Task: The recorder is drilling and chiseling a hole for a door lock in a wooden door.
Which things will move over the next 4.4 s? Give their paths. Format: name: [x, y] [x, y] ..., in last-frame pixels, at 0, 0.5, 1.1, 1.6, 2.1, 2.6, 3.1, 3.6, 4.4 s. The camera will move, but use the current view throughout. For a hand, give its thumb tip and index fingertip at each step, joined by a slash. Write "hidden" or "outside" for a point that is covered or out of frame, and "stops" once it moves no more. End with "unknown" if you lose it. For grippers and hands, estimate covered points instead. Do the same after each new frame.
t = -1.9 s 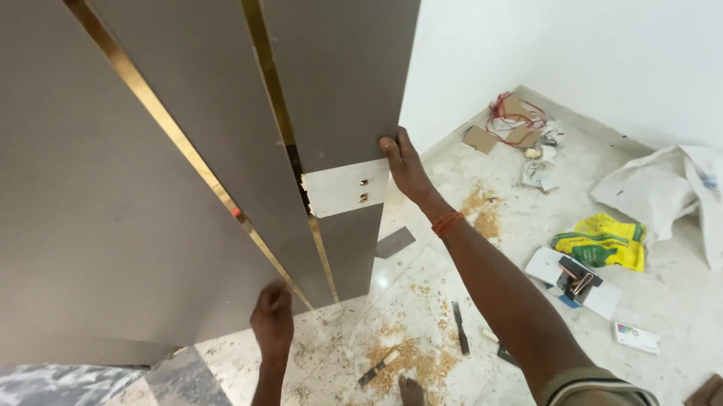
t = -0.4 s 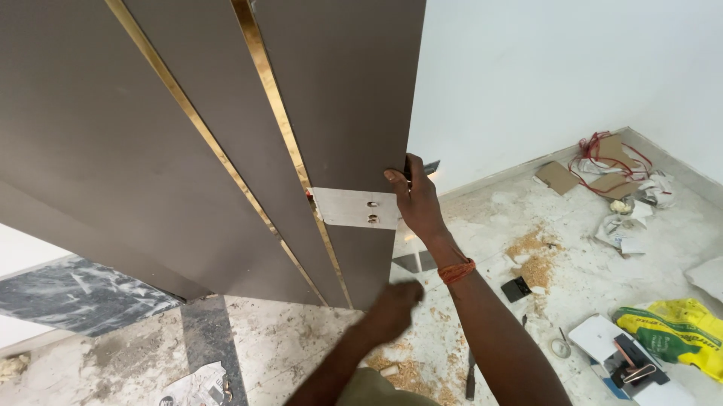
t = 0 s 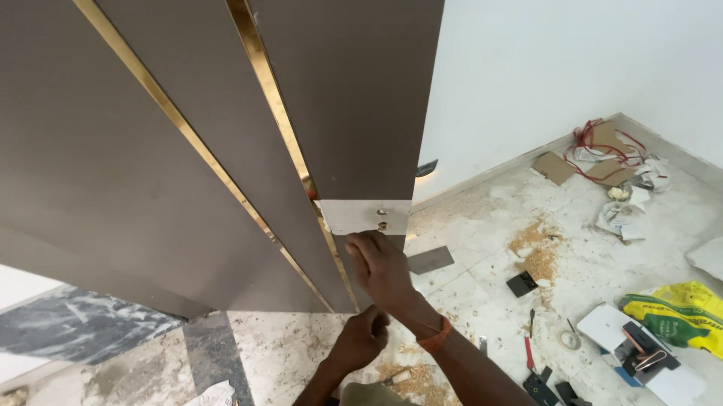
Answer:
white masking tape: [364, 217] [364, 217] [357, 240] [395, 230] [380, 228] [380, 228] [362, 232] [356, 233] [361, 229]
left hand: [388, 337]/[387, 329] [301, 347]/[300, 340] [307, 341]/[306, 336] [309, 342]/[310, 333] [309, 317]/[310, 307] [363, 288]/[364, 273] [324, 238]/[311, 238] [336, 255]/[336, 258] [339, 246]/[326, 235]
right hand: [357, 248]/[358, 241] [341, 249]/[330, 230] [318, 236]/[327, 237] [345, 225]/[346, 230] [521, 334]/[526, 344] [384, 304]/[380, 298] [414, 246]/[414, 234] [393, 253]/[398, 222] [426, 242]/[425, 254]

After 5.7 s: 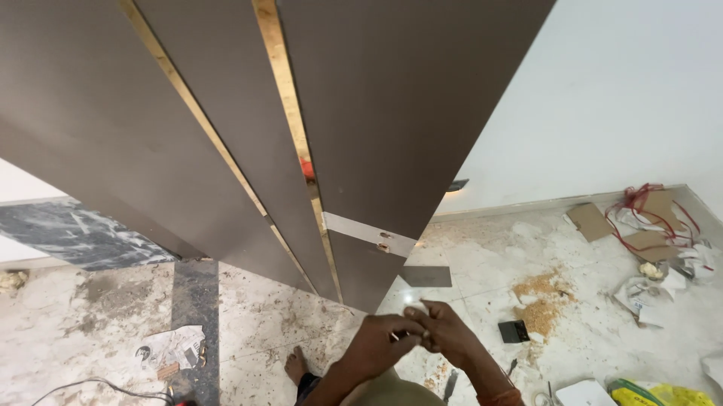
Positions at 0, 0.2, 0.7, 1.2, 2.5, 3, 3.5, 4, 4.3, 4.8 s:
brown door with gold strips: [288, 135] [288, 135] [276, 132] [272, 124] [266, 126] [282, 132] [282, 132] [279, 127] [272, 127] [281, 130]
white masking tape: [368, 235] [437, 271] [418, 249] [421, 243] [425, 239] [410, 259] [458, 232] [429, 228] [433, 219] [433, 285]
left hand: [411, 333]/[412, 330] [346, 256]/[344, 247] [341, 231]/[327, 220] [356, 228]/[333, 214] [339, 222]/[333, 226] [424, 320]/[419, 313] [339, 236]/[327, 229] [331, 232]/[328, 233] [349, 254]/[348, 254] [439, 345]/[437, 338]
right hand: [405, 311]/[403, 315] [421, 275]/[415, 279] [414, 244]/[417, 263] [419, 236]/[417, 249] [419, 238]/[412, 239] [422, 263]/[420, 273] [469, 234]/[458, 230] [422, 228]/[411, 224] [423, 226]/[415, 220] [435, 283]/[427, 288]

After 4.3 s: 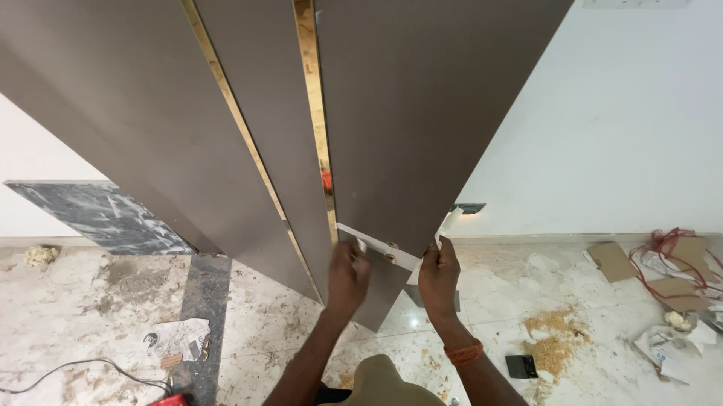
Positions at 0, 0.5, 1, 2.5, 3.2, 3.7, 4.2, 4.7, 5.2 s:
brown door with gold strips: [299, 130] [307, 134] [303, 126] [307, 142] [307, 142] [307, 142] [361, 149] [302, 264] hidden
white masking tape: [444, 235] [437, 301] [432, 263] [432, 272] [439, 296] [416, 293] [514, 331] [463, 276] [411, 292]
left hand: [357, 259]/[356, 259] [436, 360]/[435, 353] [350, 240]/[334, 225] [433, 370]/[428, 358] [395, 271]/[391, 267] [401, 298]/[397, 297] [410, 329]/[412, 319] [388, 356]/[383, 354] unknown
right hand: [432, 240]/[426, 234] [440, 299]/[430, 302] [432, 248]/[421, 252] [438, 270]/[431, 257] [424, 298]/[428, 294] [415, 294]/[417, 281] [501, 317]/[491, 324] [481, 279]/[472, 288] [399, 293]/[395, 294]

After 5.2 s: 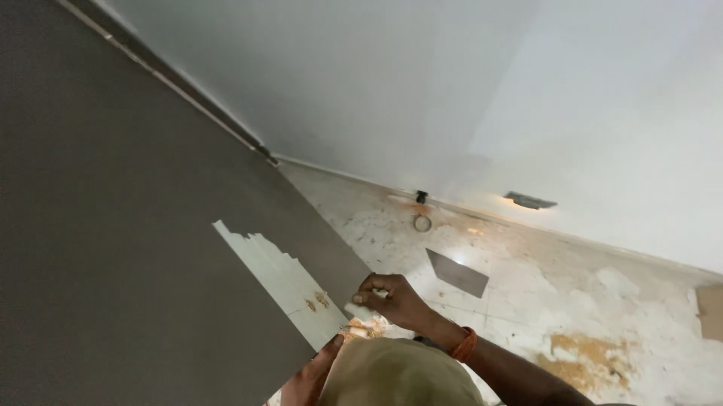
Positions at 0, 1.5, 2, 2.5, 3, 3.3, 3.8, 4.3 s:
brown door with gold strips: hidden [37, 358] [42, 321] [18, 336] [21, 338] [42, 322] [33, 328] [43, 320]
white masking tape: [371, 300] [270, 326] [279, 293] [256, 294] [301, 318] [373, 317] [263, 289] [257, 287]
right hand: [356, 299]/[355, 297] [271, 331]/[253, 327] [255, 295]/[272, 284] [220, 279]/[224, 273] [295, 316]/[280, 314] [347, 322]/[359, 318] [238, 277]/[237, 268] [248, 282]/[237, 267]

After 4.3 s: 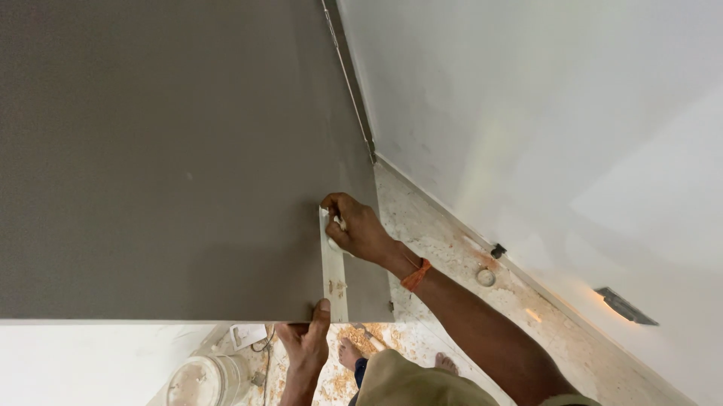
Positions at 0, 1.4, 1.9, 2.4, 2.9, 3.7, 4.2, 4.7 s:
brown door with gold strips: [192, 164] [205, 151] [202, 153] [188, 152] [192, 151] [176, 149] [190, 144] [190, 157]
white masking tape: [338, 235] [487, 388] [347, 243] [339, 247] [436, 346] [350, 242] [341, 247] [340, 255]
right hand: [333, 226]/[332, 208] [448, 357]/[454, 366] [341, 214]/[340, 203] [336, 219]/[337, 202] [416, 329]/[428, 328] [345, 223]/[342, 219] [337, 223]/[337, 216] [334, 225]/[337, 208]

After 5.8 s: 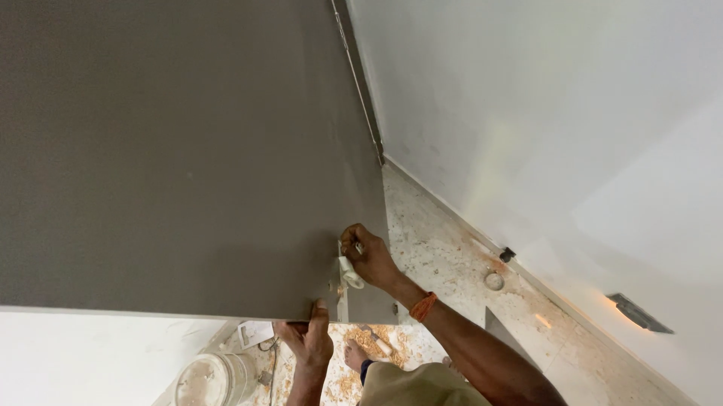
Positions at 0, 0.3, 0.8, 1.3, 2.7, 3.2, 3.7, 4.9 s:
brown door with gold strips: [198, 164] [194, 164] [210, 161] [201, 166] [219, 169] [369, 128] [406, 146] hidden
white masking tape: [350, 272] [352, 275] [381, 286] [354, 282] [507, 378] hidden hidden outside
left hand: [319, 306]/[313, 308] [318, 304]/[313, 312] [315, 302]/[315, 304] [318, 304]/[313, 311] [362, 323]/[351, 301] [370, 325]/[365, 290] [347, 332]/[356, 291] unknown
right hand: [345, 245]/[346, 240] [352, 257]/[348, 243] [365, 272]/[373, 268] [346, 258]/[347, 239] [478, 360]/[489, 365] [386, 348]/[385, 315] [377, 356]/[393, 336] outside

